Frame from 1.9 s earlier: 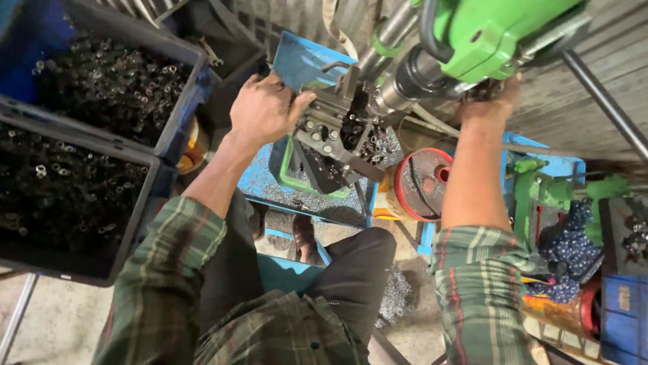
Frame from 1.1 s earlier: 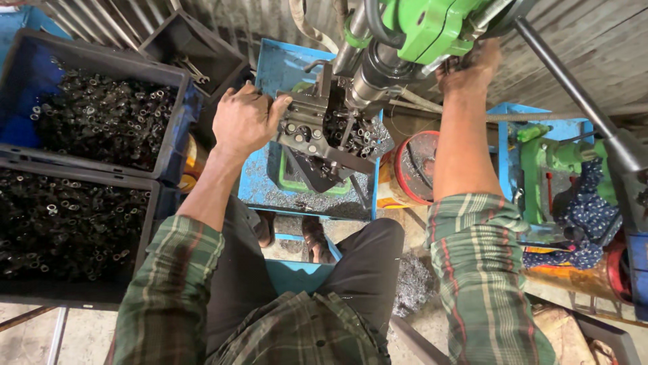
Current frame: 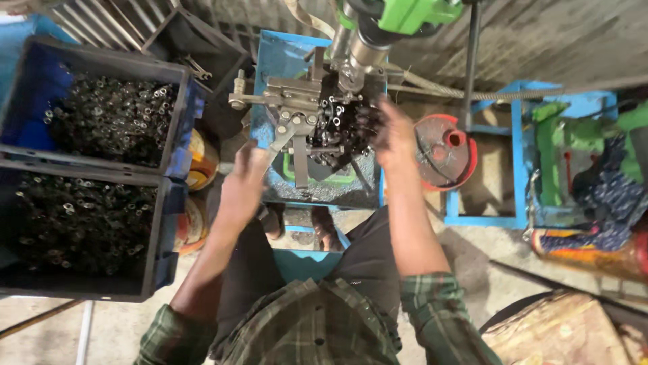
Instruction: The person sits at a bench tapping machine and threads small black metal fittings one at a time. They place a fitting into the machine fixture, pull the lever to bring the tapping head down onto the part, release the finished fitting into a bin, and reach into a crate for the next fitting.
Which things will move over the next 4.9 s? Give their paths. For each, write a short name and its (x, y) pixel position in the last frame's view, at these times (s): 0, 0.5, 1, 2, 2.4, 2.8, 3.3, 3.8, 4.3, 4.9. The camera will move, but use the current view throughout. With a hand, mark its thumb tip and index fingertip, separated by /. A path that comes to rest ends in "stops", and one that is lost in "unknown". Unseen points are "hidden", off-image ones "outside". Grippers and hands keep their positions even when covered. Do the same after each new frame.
steel toggle clamp lever: (267, 155) (258, 163) (258, 163) (264, 158) (266, 158) (267, 157) (267, 158) (255, 118) stops
black spoked feed handle: (472, 56) (472, 56) (472, 56) (472, 56) (472, 56) (472, 56) (472, 56) (472, 56) (507, 38) (467, 18)
small black metal fitting: hidden hidden hidden (374, 138) (379, 138) (357, 109) (352, 96) hidden hidden hidden
left hand: (265, 170)/(268, 146) (303, 187)/(333, 194) (163, 158)/(179, 159) (278, 147)/(243, 123) (279, 145)/(246, 123) (280, 144)/(247, 122) (282, 144)/(249, 121) (280, 94)/(263, 89) (279, 93)/(261, 99) (279, 92)/(258, 101)
right hand: (384, 98)/(377, 103) (365, 170)/(364, 166) (371, 154)/(378, 137) (377, 154)/(373, 135) (371, 145)/(380, 136) (355, 114)/(362, 106) (359, 113)/(360, 100) (512, 77)/(529, 75) (532, 74)/(499, 88) (504, 27)/(466, 34)

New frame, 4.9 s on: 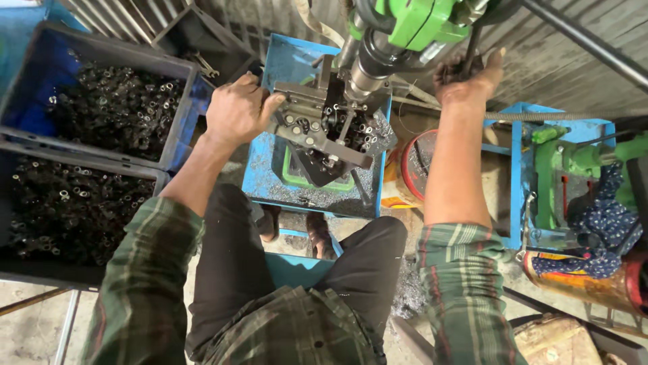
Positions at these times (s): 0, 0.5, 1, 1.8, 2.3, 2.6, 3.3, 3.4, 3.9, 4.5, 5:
steel toggle clamp lever: (258, 121) (257, 119) (256, 119) (258, 117) (269, 157) (262, 167) (262, 167) (262, 167) (262, 167) (254, 152) (247, 132)
black spoked feed handle: (474, 39) (469, 41) (480, 36) (479, 47) (479, 92) stops
small black metal fitting: hidden hidden hidden hidden hidden hidden hidden (374, 152) (367, 155) (358, 113) hidden
left hand: (283, 97)/(261, 104) (280, 98)/(260, 105) (279, 98)/(259, 104) (279, 99)/(259, 104) (251, 149)/(239, 130) (244, 176)/(279, 180) (236, 207)/(239, 199) (180, 155)/(187, 160) (249, 143)/(230, 118) (275, 129)/(242, 99) (273, 107)/(248, 78)
right hand: (510, 51)/(472, 54) (512, 39)/(471, 41) (516, 24)/(476, 30) (499, 27)/(479, 25) (360, 107)/(363, 100) (367, 124)/(365, 118) (369, 173)/(374, 157) (369, 166)/(374, 146) (361, 160)/(367, 145) (376, 113)/(375, 109) (394, 124)/(391, 116)

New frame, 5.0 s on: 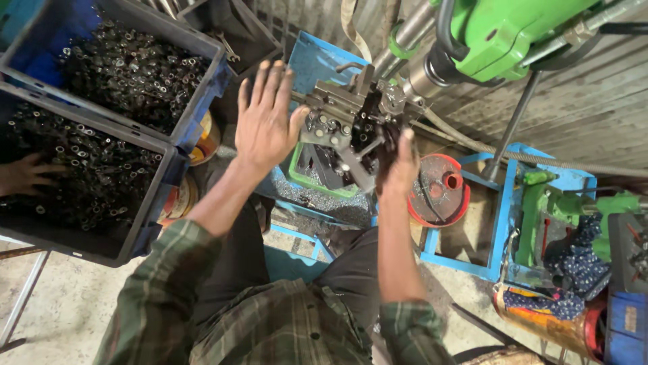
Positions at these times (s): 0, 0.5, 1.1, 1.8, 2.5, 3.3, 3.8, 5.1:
steel toggle clamp lever: (280, 127) (292, 117) (292, 119) (293, 116) (292, 117) (292, 113) (285, 126) (276, 144)
black spoked feed handle: (516, 117) (519, 105) (521, 96) (528, 78) (544, 67) (563, 62) (513, 115) (517, 118)
left hand: (309, 108)/(290, 77) (324, 96)/(302, 101) (325, 93)/(301, 99) (324, 93)/(299, 100) (324, 93)/(299, 101) (325, 92)/(302, 98) (311, 101)/(284, 70) (346, 139)/(369, 137)

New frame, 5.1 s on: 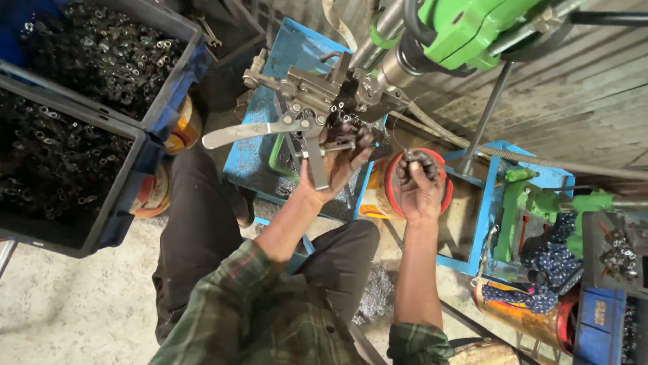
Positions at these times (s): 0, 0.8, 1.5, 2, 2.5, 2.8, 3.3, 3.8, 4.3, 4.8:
steel toggle clamp lever: (246, 131) (246, 131) (274, 109) (274, 107) (276, 107) (277, 106) (279, 106) (279, 107) (281, 107) (270, 112)
black spoked feed handle: (489, 112) (489, 112) (489, 112) (488, 87) (512, 82) (515, 79) (535, 71) (551, 66) (577, 64) (525, 106)
small black metal fitting: (410, 158) (363, 111) hidden hidden hidden hidden hidden hidden hidden hidden
left hand: (321, 129)/(345, 128) (142, 94)/(136, 91) (299, 79)/(280, 53) (302, 79)/(281, 80) (305, 76)/(283, 83) (305, 75)/(286, 82) (308, 76)/(287, 83) (307, 76)/(288, 82) (311, 78)/(285, 86) (298, 82)/(258, 44)
right hand: (415, 162)/(419, 153) (371, 117)/(377, 107) (584, 172)/(577, 168) (579, 126)/(594, 158) (535, 87)/(490, 84) (542, 76)/(502, 69) (548, 69)/(511, 57) (529, 46)/(507, 40) (565, 11)/outside (441, 101)/(431, 105)

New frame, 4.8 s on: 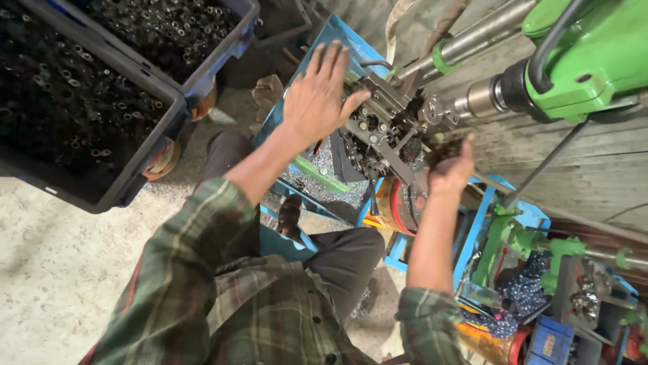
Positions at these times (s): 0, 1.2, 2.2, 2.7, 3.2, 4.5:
steel toggle clamp lever: (333, 113) (302, 145) (310, 132) (322, 101) (328, 104) (333, 104)
black spoked feed handle: (552, 157) (529, 159) (529, 159) (529, 159) (528, 135) (561, 136)
small black metal fitting: hidden (401, 166) (398, 128) hidden hidden hidden
left hand: (369, 91)/(340, 46) (249, 131)/(242, 110) (333, 124)/(319, 85) (363, 91)/(336, 87) (366, 93)/(336, 89) (373, 91)/(337, 93)
right hand: (473, 134)/(461, 135) (399, 174)/(407, 161) (409, 135)/(408, 130) (530, 204)/(525, 203) (611, 233)/(589, 232) (548, 122)/(532, 112)

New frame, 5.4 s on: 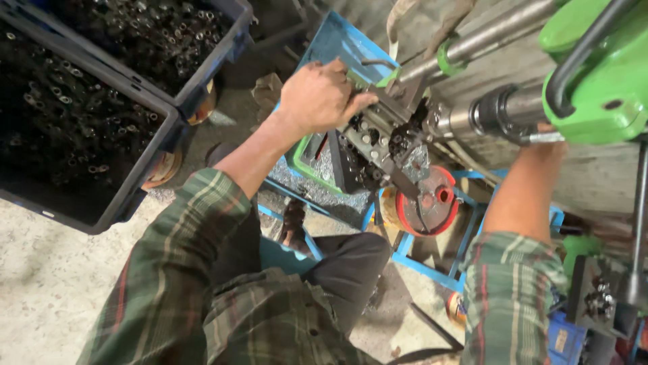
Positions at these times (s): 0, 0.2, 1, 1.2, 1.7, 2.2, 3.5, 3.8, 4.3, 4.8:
steel toggle clamp lever: (332, 116) (332, 115) (312, 161) (312, 161) (312, 161) (312, 161) (308, 152) (308, 151) (316, 154) (319, 156)
black spoked feed handle: (623, 140) (553, 132) (545, 189) stops
small black metal fitting: hidden hidden hidden hidden hidden hidden hidden hidden (392, 149) (404, 143)
left hand: (373, 102)/(336, 103) (370, 100)/(336, 101) (294, 151)/(334, 166) (328, 166)/(356, 183) (331, 200)/(341, 214) (270, 93)/(272, 85) (318, 145)/(296, 143) (317, 144)/(293, 143) (323, 146)/(300, 146) (330, 152)/(309, 149)
right hand: (615, 72)/(591, 70) (544, 108)/(523, 112) (422, 139)/(429, 129) (420, 158)/(422, 146) (402, 191)/(405, 181) (405, 152)/(408, 138) (396, 140)/(395, 139) (398, 138)/(392, 136) (391, 154)/(399, 150) (408, 150)/(411, 145)

